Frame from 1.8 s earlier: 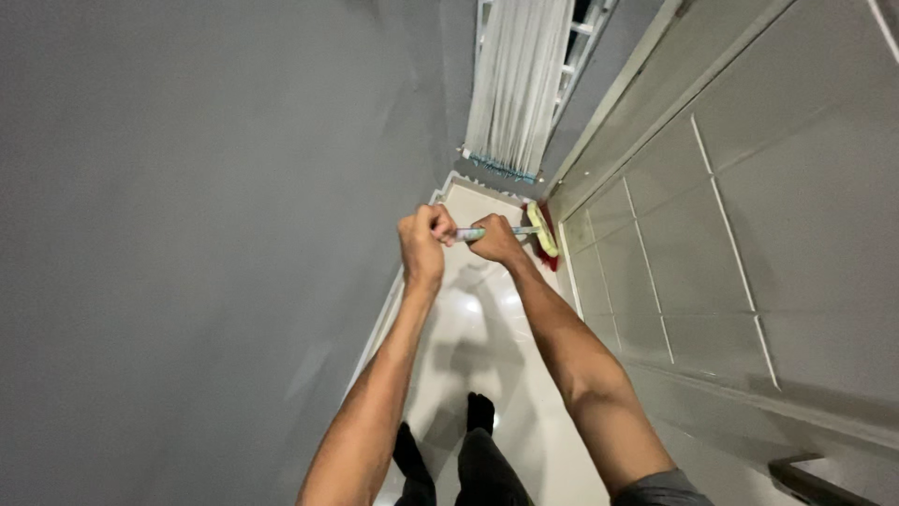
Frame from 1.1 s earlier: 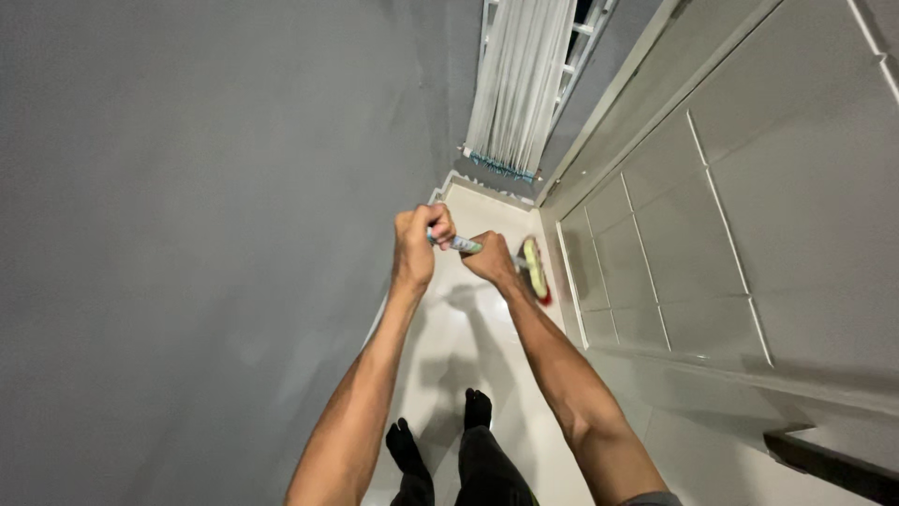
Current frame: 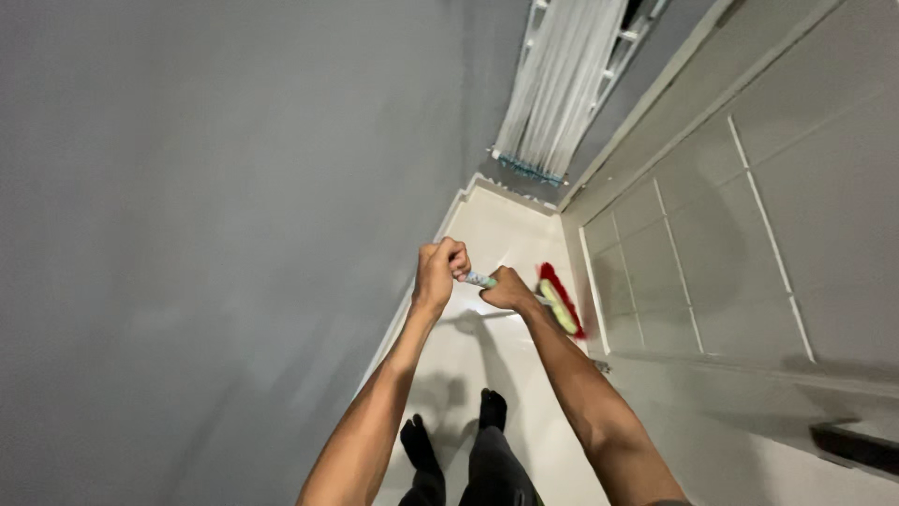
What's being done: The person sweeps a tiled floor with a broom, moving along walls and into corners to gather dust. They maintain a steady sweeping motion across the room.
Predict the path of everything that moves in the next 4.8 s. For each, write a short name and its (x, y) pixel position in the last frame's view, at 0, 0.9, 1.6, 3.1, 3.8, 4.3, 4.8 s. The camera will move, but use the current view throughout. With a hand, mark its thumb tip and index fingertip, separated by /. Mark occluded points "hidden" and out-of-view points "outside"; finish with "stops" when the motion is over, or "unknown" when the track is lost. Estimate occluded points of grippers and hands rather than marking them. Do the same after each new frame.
broom with red bristles: (541, 299) (462, 229) (420, 272) (398, 438) (539, 439) outside outside
left hand: (455, 241)/(448, 268) (382, 259)/(385, 278) (371, 310)/(365, 332) outside outside outside outside
right hand: (486, 293)/(490, 294) (430, 264)/(441, 261) (400, 317)/(411, 307) (405, 434)/(408, 413) (509, 437)/(529, 443) (535, 458)/(530, 444) (560, 468)/(564, 466)

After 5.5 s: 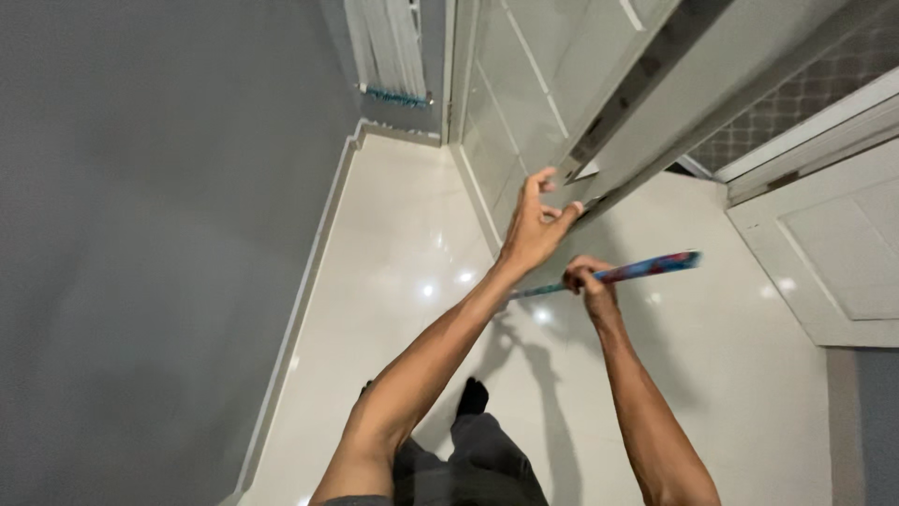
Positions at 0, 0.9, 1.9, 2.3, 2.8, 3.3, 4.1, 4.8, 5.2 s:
broom with red bristles: (590, 278) (588, 253) (349, 243) (311, 229) (339, 238) (201, 318) (386, 310) (310, 419) outside
pale gray paneled door: (569, 112) (557, 112) (402, 84) (365, 43) (388, 89) (391, 164) stops
left hand: (580, 205)/(553, 169) (552, 175)/(537, 168) (326, 173)/(295, 131) (279, 140)/(242, 106) (289, 140)/(253, 112) (146, 303)/(144, 328) (393, 314)/(383, 337) outside outside
right hand: (575, 270)/(572, 275) (603, 186)/(600, 190) (331, 171)/(335, 160) (286, 147)/(301, 140) (328, 189)/(323, 190) (229, 302)/(235, 297) (383, 322)/(389, 321) (296, 435)/(307, 436) (287, 491)/(296, 494)

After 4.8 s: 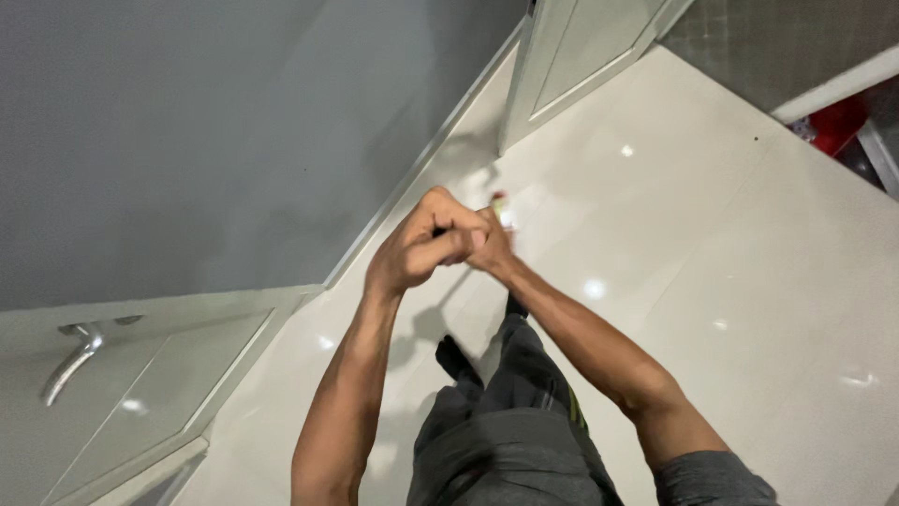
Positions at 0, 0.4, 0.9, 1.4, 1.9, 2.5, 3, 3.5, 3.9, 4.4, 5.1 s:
broom with red bristles: (497, 211) (376, 290) (593, 216) (631, 192) (389, 317) (492, 269) (686, 210) (516, 301) (410, 370) (625, 255) (685, 286)
left hand: (468, 238)/(440, 257) (472, 297)/(446, 292) (656, 252)/(628, 260) (652, 223)/(624, 227) (482, 326)/(452, 325) (571, 308)/(545, 307) (674, 242)/(655, 253) (570, 326)/(529, 316) (482, 337)/(460, 339) (668, 317)/(646, 315) (680, 351)/(652, 344)
right hand: (443, 237)/(449, 244) (413, 281)/(417, 288) (580, 243)/(591, 247) (580, 227)/(596, 227) (419, 303)/(405, 300) (503, 284)/(498, 285) (627, 232)/(642, 239) (503, 312)/(498, 298) (405, 327)/(410, 327) (589, 282)/(597, 285) (610, 296)/(628, 302)

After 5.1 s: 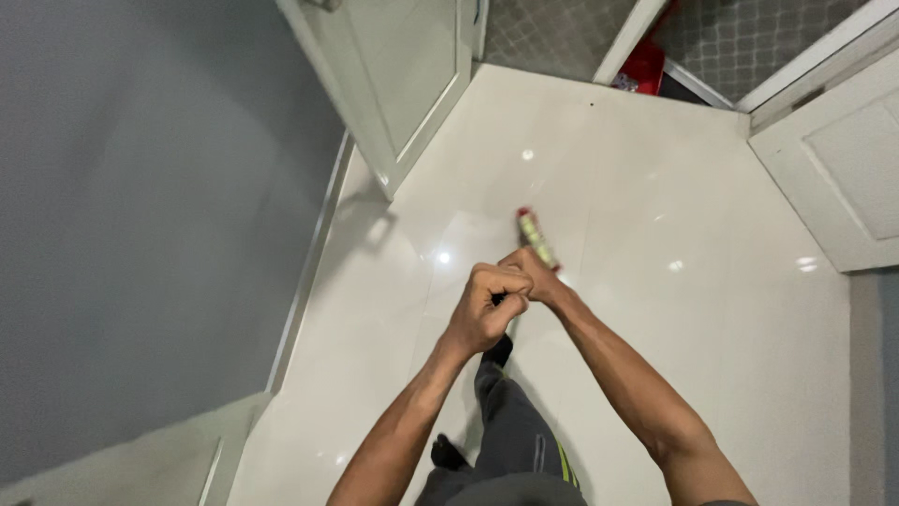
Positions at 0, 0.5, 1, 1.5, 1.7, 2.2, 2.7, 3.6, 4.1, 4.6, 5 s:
broom with red bristles: (534, 243) (349, 465) (460, 353) (555, 298) (518, 355) outside (465, 433) outside outside (558, 362) (439, 403)
left hand: (519, 299)/(498, 304) (421, 452)/(394, 455) (515, 391)/(489, 395) (525, 374)/(504, 381) (518, 460)/(487, 456) outside (550, 481)/(520, 484) outside outside (528, 451)/(510, 453) outside
right hand: (502, 280)/(519, 279) (374, 437)/(374, 422) (476, 350)/(481, 355) (509, 319)/(529, 317) (477, 374)/(495, 378) outside (494, 396)/(490, 397) outside (394, 492)/(417, 498) (517, 376)/(532, 368) (440, 405)/(457, 410)

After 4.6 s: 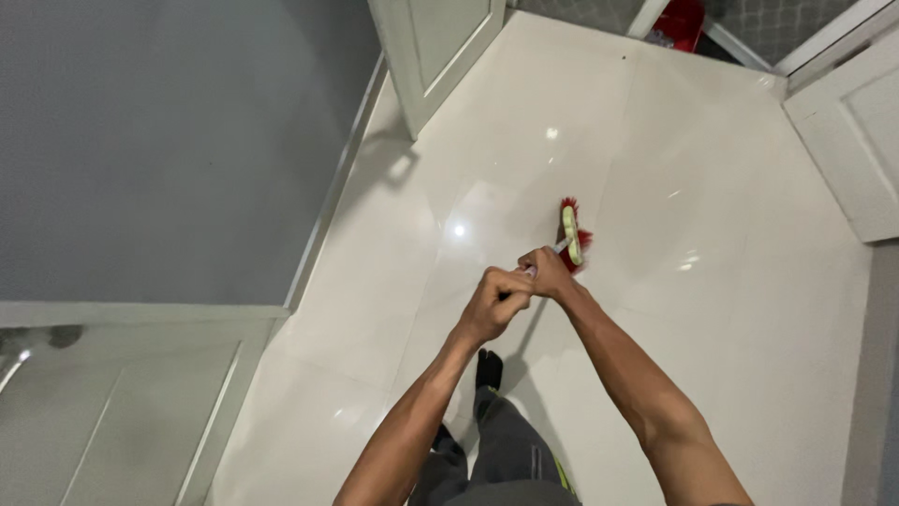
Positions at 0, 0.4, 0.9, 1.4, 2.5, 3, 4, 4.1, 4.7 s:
broom with red bristles: (559, 247) (444, 262) (434, 241) (531, 134) (517, 18) outside outside outside outside
left hand: (524, 298)/(507, 301) (491, 314)/(463, 309) (497, 249)/(477, 250) (512, 154)/(497, 161) outside outside outside outside outside
right hand: (519, 279)/(534, 273) (444, 293)/(459, 300) (450, 263)/(462, 268) (510, 189)/(520, 187) (519, 69)/(533, 76) outside outside outside outside

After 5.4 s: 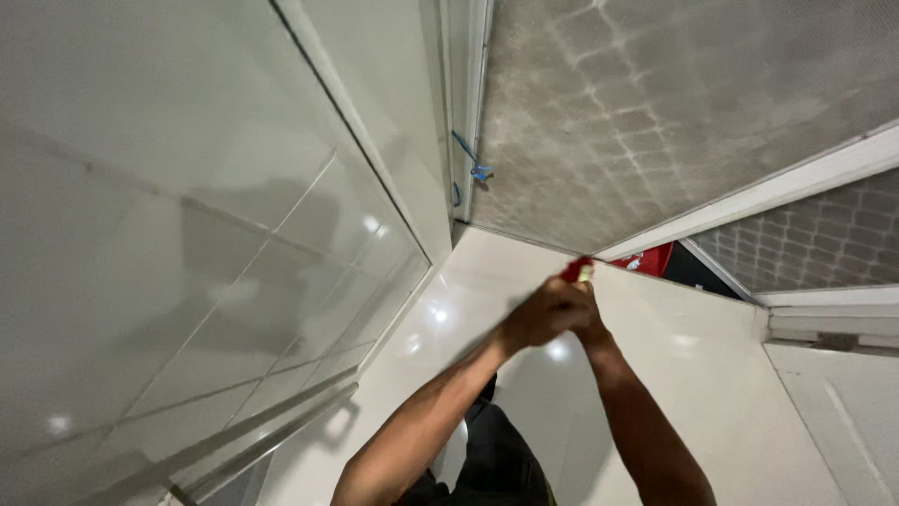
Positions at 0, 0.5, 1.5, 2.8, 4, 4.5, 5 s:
broom with red bristles: (579, 275) (455, 365) (555, 404) (485, 477) outside outside outside
left hand: (587, 313)/(577, 320) (421, 463)/(405, 443) (552, 502)/(533, 498) outside outside outside outside
right hand: (546, 295)/(557, 297) (432, 374)/(441, 363) (522, 397)/(531, 403) (452, 454)/(453, 454) outside outside outside

